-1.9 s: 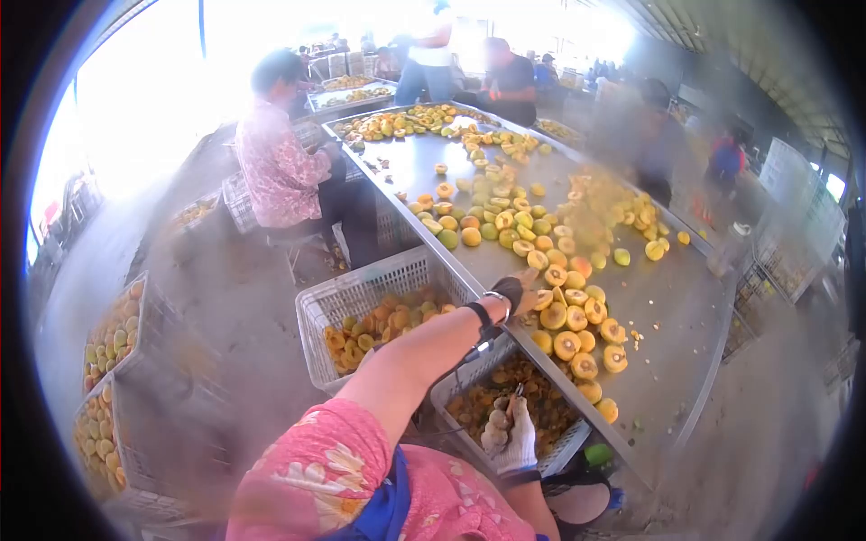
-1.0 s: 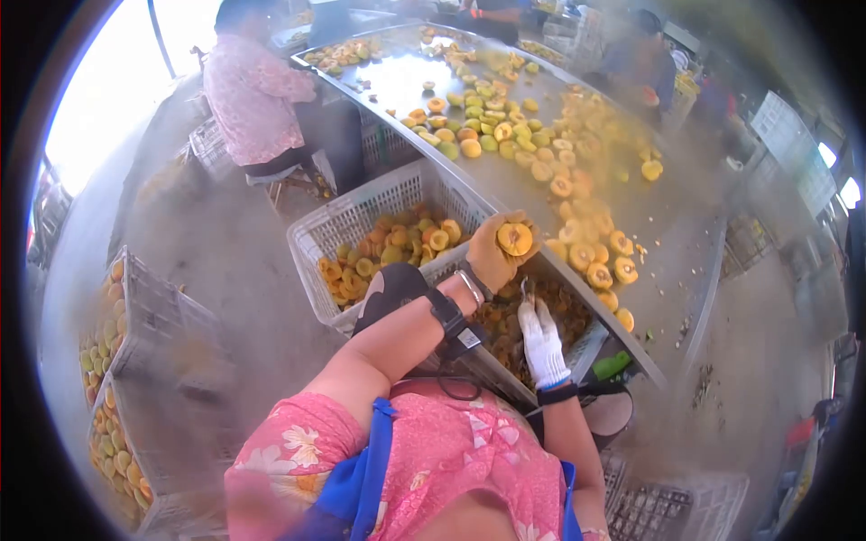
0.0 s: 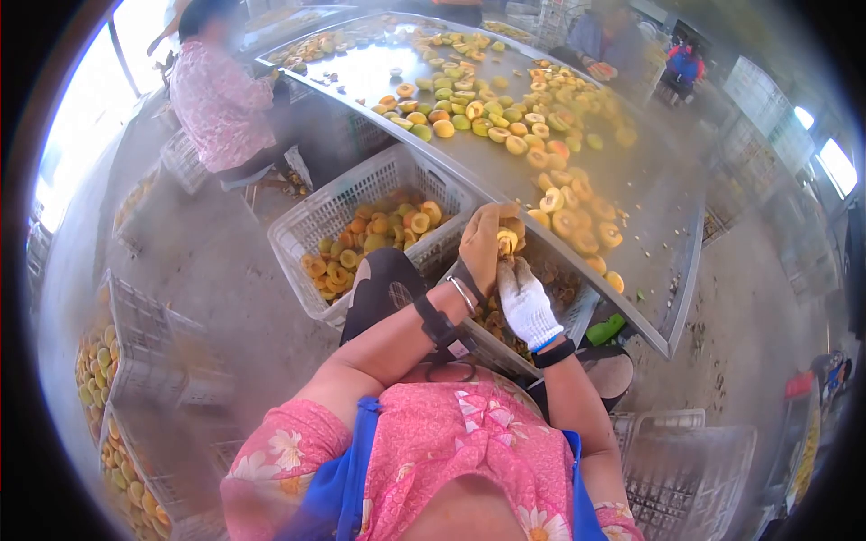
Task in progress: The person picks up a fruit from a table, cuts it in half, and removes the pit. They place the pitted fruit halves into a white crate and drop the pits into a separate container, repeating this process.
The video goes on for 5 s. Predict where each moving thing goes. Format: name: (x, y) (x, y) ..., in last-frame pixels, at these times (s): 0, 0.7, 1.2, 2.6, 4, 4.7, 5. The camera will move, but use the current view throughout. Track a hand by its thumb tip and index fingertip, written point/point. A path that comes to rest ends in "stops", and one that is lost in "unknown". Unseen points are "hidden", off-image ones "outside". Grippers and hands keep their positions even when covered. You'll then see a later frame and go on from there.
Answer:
small metal pitting knife: (511, 261) (507, 274) (542, 276) (525, 248) hidden hidden (515, 274)
yellow peach half: (506, 242) (514, 265) hidden hidden hidden hidden hidden
yellow peach half: hidden hidden hidden (509, 224) hidden hidden (514, 263)
left hand: (493, 204)/(515, 214) (523, 220)/(540, 255) (453, 160)/(451, 156) (498, 212)/(513, 207) (514, 216)/(521, 232) (516, 223)/(526, 235) (515, 210)/(530, 252)
right hand: (499, 275)/(502, 267) (519, 281)/(501, 300) (554, 282)/(533, 289) (524, 262)/(517, 272) (514, 273)/(512, 263) (516, 274)/(499, 275) (520, 288)/(500, 299)

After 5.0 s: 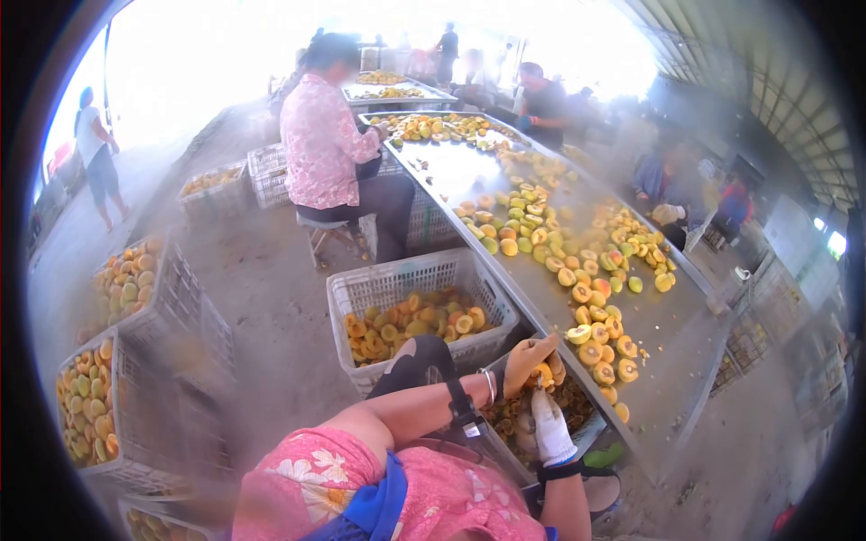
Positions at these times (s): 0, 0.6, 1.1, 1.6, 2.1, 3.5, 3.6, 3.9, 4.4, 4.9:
small metal pitting knife: (539, 385) hidden hidden (540, 389) (552, 387) (544, 364) (543, 368) (540, 374) (535, 383) (530, 389)
pale yellow peach half: (578, 334) (578, 334) (578, 334) (578, 334) (578, 334) (540, 349) (538, 352) (545, 353) (544, 371) (540, 381)
left hand: (554, 333)/(556, 369) (568, 355)/(563, 377) (568, 360)/(564, 388) (545, 334)/(551, 352) (559, 319)/(560, 299) (535, 329)/(551, 336) (536, 332)/(550, 339) (540, 337)/(551, 344) (558, 340)/(562, 370) (557, 348)/(558, 383)
right hand: (539, 397)/(520, 404) (542, 397)/(525, 400) (543, 400)/(528, 415) (549, 398)/(530, 409) (559, 394)/(543, 396) (537, 372)/(543, 367) (534, 374)/(545, 367) (523, 394)/(533, 372) (537, 398)/(513, 396) (535, 395)/(515, 409)

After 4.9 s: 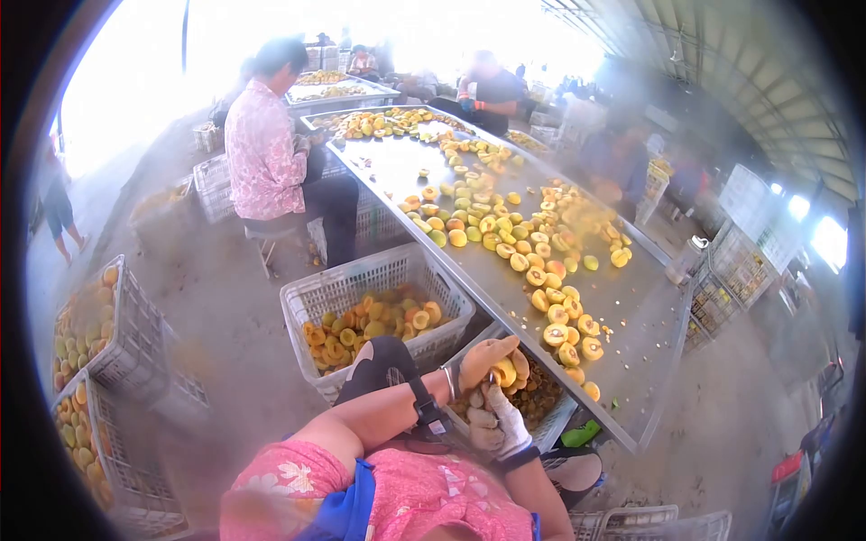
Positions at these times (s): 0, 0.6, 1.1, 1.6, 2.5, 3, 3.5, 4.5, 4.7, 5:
small metal pitting knife: (492, 380) (514, 381) (519, 377) (520, 369) (509, 366) (506, 373) (502, 377) (506, 378) (504, 375) (510, 383)
yellow peach half: (556, 334) (556, 334) (558, 334) (524, 330) (511, 350) (515, 364) (509, 369) hidden hidden hidden
left hand: (514, 336)/(521, 372) (512, 302)/(512, 287) (557, 346)/(563, 327) (516, 309)/(531, 312) (505, 322)/(519, 335) (519, 329)/(532, 359) (513, 332)/(524, 362) (547, 305)/(541, 291) (542, 314)/(540, 300) (544, 319)/(547, 310)
right hand: (499, 385)/(481, 402) (514, 382)/(500, 392) (520, 384)/(506, 395) (518, 384)/(510, 384) (499, 377)/(501, 372) (503, 383)/(493, 384) (513, 384)/(495, 397) (508, 384)/(494, 394) (507, 381)/(493, 391) (511, 387)/(498, 398)

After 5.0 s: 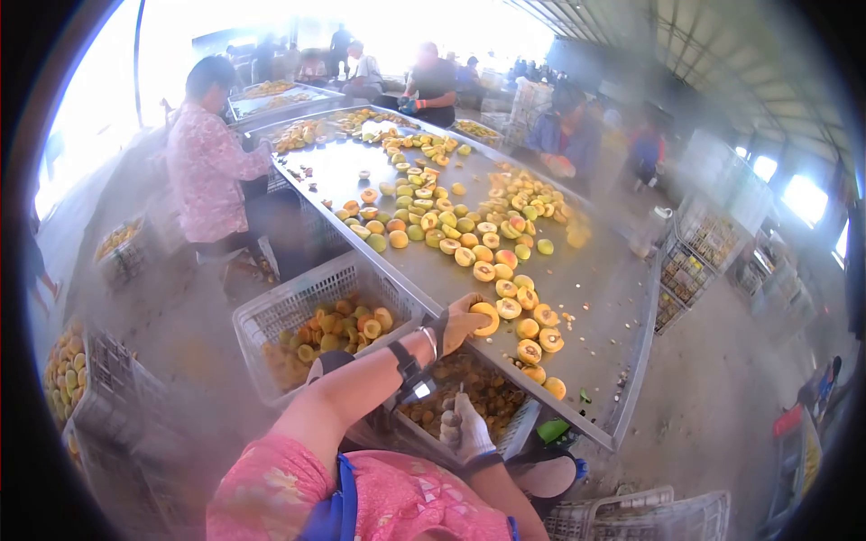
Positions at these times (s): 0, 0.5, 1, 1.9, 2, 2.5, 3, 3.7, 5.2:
small metal pitting knife: (460, 390) (466, 373) (450, 376) (444, 385) (444, 386) (442, 397) (444, 402) (465, 385) (436, 368)
yellow peach half: (483, 319) (442, 357) (443, 366) (443, 374) (442, 375) (444, 388) (449, 392) hidden hidden
yellow peach half: (509, 308) (509, 308) (509, 308) (509, 308) (509, 308) (509, 308) (509, 308) (509, 308) (426, 355)
left hand: (489, 318)/(492, 307) (448, 358)/(448, 341) (438, 349)/(454, 353) (435, 344)/(455, 363) (434, 345)/(454, 362) (446, 351)/(461, 385) (456, 352)/(464, 391) (468, 301)/(461, 277) (415, 340)/(433, 338)
right hand: (462, 394)/(449, 406) (462, 386)/(458, 385) (445, 388)/(449, 383) (439, 397)/(436, 393) (440, 396)/(436, 392) (442, 404)/(431, 409) (460, 406)/(442, 424) (470, 391)/(453, 403) (427, 376)/(436, 373)

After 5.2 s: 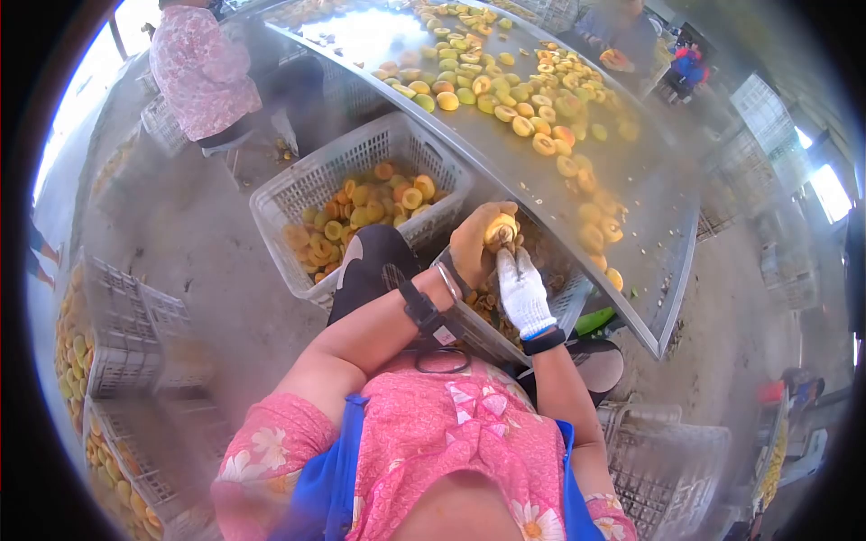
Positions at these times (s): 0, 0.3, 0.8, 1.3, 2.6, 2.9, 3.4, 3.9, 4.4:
small metal pitting knife: (509, 245) (507, 247) (510, 266) (513, 266) (545, 274) (537, 270) (529, 268) (520, 265) (517, 242)
yellow peach half: (501, 230) (506, 232) (517, 256) (522, 251) hidden hidden hidden hidden hidden
yellow peach half: (591, 238) (591, 238) (591, 238) (591, 238) (591, 238) (591, 238) (606, 236) (497, 201) (507, 225)
left hand: (494, 211)/(513, 211) (500, 211)/(517, 217) (533, 215)/(533, 258) (520, 213)/(533, 248) (468, 142)/(470, 142) (587, 226)/(573, 206) (611, 242)/(612, 222) (486, 181)/(505, 180) (502, 216)/(513, 206)
right hand: (501, 254)/(505, 251) (500, 259)/(497, 255) (512, 275)/(501, 288) (510, 275)/(496, 277) (546, 280)/(529, 290) (539, 276)/(521, 286) (519, 284)/(513, 297) (519, 273)/(506, 280) (513, 253)/(514, 252)

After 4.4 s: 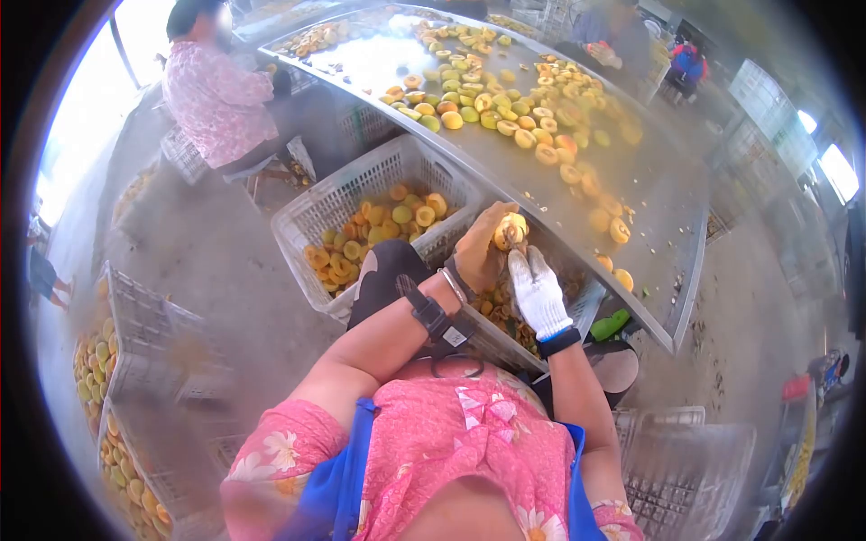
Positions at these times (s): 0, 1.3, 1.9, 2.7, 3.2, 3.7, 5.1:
small metal pitting knife: (518, 245) (526, 254) (525, 255) (518, 265) (512, 273) (529, 277) (539, 254)
yellow peach half: (510, 231) (526, 236) (527, 242) (500, 250) (519, 263) hidden hidden
yellow peach half: hidden (605, 265) (605, 265) (605, 265) (605, 265) (605, 265) (531, 238)
left hand: (503, 221)/(514, 212) (518, 211)/(531, 220) (519, 213)/(534, 226) (494, 207)/(511, 245) (522, 214)/(534, 256) (441, 156)/(438, 147) (536, 248)/(540, 214)
right hand: (515, 255)/(518, 256) (521, 259)/(519, 256) (521, 266)/(516, 260) (508, 275)/(509, 254) (522, 279)/(508, 301) (534, 283)/(516, 295) (536, 265)/(534, 265)

